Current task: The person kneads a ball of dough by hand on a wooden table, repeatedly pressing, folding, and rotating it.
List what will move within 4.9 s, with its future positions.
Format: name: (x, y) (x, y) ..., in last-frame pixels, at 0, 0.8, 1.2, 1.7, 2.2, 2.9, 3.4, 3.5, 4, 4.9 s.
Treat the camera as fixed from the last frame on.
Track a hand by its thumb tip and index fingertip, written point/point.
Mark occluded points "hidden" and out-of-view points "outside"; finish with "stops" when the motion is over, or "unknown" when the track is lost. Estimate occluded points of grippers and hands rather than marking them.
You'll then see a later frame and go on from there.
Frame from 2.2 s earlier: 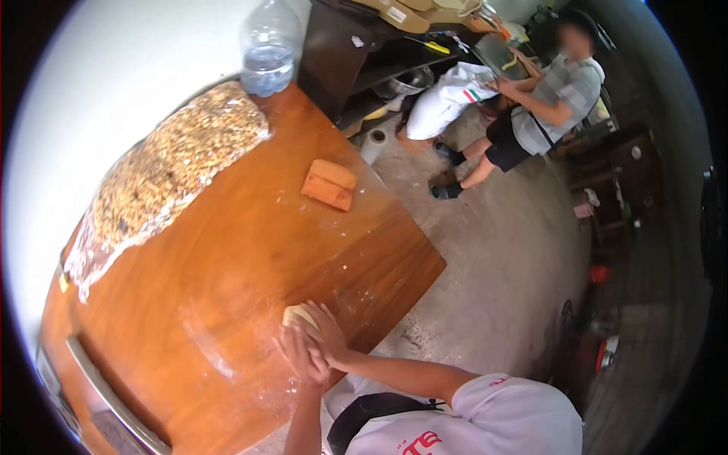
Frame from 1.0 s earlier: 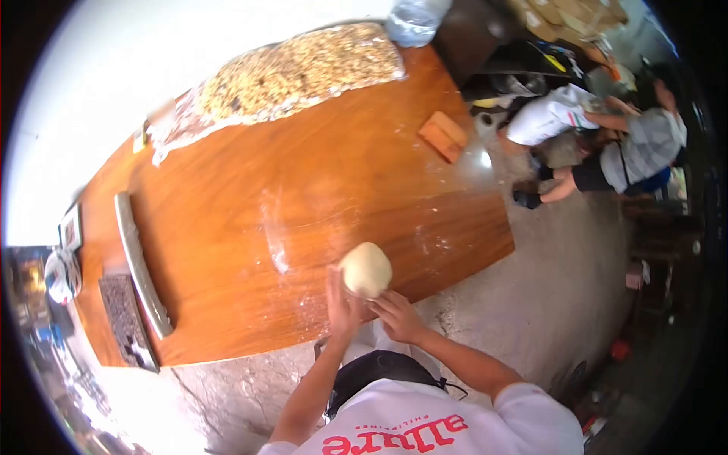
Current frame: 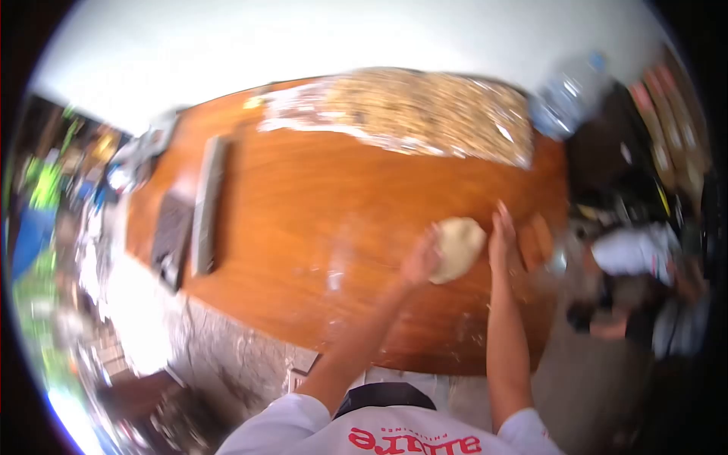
pale dough ball: (455, 248) (425, 331) (449, 263) (444, 262) (412, 323) (453, 232) (438, 257) (425, 269) (419, 319) (461, 238)
left hand: (439, 251)/(438, 230) (413, 364)/(424, 343) (449, 220)/(446, 199) (413, 274)/(415, 257) (387, 336)/(389, 313) (468, 180)/(458, 160) (427, 288)/(423, 269) (411, 320)/(410, 306) (409, 348)/(406, 320) (447, 218)/(446, 204)
right hand: (490, 215)/(491, 202) (411, 355)/(429, 342) (452, 218)/(470, 200) (456, 235)/(464, 226) (405, 369)/(407, 352) (474, 186)/(485, 174) (440, 237)/(452, 223) (408, 266)/(421, 244) (414, 355)/(428, 336) (499, 207)/(502, 198)

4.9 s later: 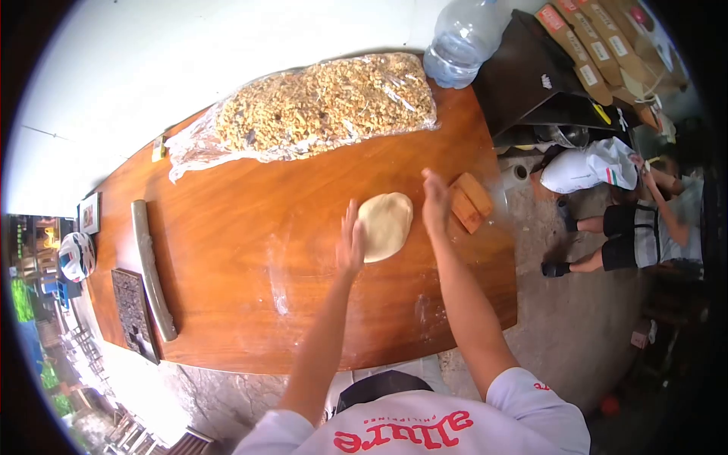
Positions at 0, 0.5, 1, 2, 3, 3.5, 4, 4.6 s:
pale dough ball: (383, 226) (365, 309) (372, 288) (357, 266) (373, 295) (384, 221) (353, 301) (391, 307)
left hand: (360, 212)/(357, 196) (323, 323)/(329, 312) (354, 263)/(347, 240) (332, 312)/(334, 298) (377, 290)/(384, 266) (362, 210)/(358, 194) (314, 302)/(317, 288) (398, 332)/(400, 315)
right hand: (415, 181)/(416, 169) (372, 360)/(366, 339) (358, 282)/(359, 258) (340, 276)/(348, 253) (377, 296)/(392, 271) (408, 161)/(405, 154) (348, 350)/(345, 330) (396, 323)/(402, 299)

